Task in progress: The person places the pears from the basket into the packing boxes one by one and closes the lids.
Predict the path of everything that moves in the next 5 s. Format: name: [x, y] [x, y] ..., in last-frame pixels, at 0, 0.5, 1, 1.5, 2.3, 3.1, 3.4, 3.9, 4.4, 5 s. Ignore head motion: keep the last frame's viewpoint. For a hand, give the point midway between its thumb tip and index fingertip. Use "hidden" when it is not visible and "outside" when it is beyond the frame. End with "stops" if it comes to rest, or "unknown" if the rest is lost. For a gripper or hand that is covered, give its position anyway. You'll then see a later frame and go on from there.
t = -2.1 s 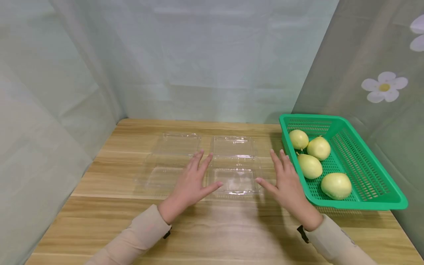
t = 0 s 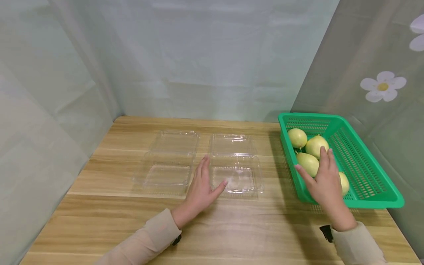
right hand: [305, 155] [314, 154] [321, 155] [330, 158] [334, 166] [330, 175] [327, 178] stops

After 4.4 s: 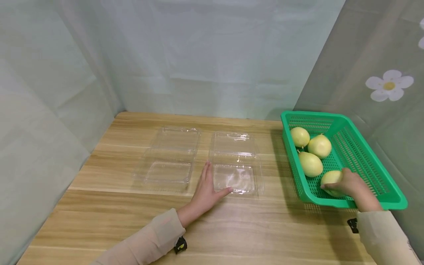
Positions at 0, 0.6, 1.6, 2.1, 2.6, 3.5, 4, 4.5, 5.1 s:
pale yellow pear: [335, 184] [335, 184] [335, 185] [335, 185] [336, 184] [339, 178] [338, 174] [337, 169] [331, 162]
right hand: [328, 178] [328, 180] [329, 182] [328, 183] [330, 182] [335, 176] [334, 173] [332, 171] [325, 164]

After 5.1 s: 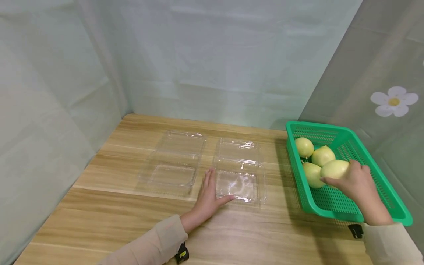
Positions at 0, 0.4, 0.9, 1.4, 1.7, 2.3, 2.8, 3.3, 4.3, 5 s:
pale yellow pear: [336, 172] [330, 169] [321, 167] [311, 165] [304, 166] [288, 168] [278, 168] [269, 169] [252, 171] [245, 171]
right hand: [329, 174] [325, 169] [316, 167] [304, 166] [299, 166] [283, 168] [272, 167] [263, 168] [245, 170] [238, 172]

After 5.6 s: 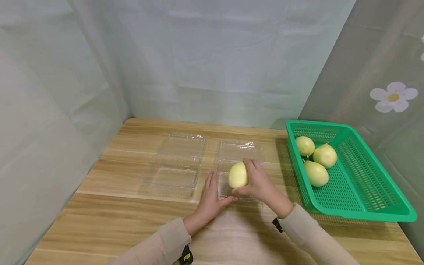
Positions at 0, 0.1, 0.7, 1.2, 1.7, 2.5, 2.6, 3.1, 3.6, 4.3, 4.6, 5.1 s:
pale yellow pear: [239, 176] [238, 177] [235, 178] [232, 179] [229, 179] stops
right hand: [231, 176] [231, 177] [227, 178] [224, 178] [221, 179] [219, 179] [219, 179] [218, 178] [218, 177] [223, 175] [226, 172] [236, 169]

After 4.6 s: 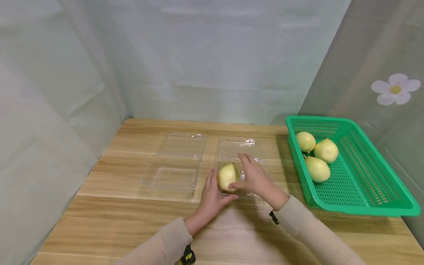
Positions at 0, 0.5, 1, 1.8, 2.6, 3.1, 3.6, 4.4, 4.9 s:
right hand: [227, 170] [236, 168] [246, 167] [269, 164] [296, 160] [308, 158] [315, 158] [311, 162] [310, 164]

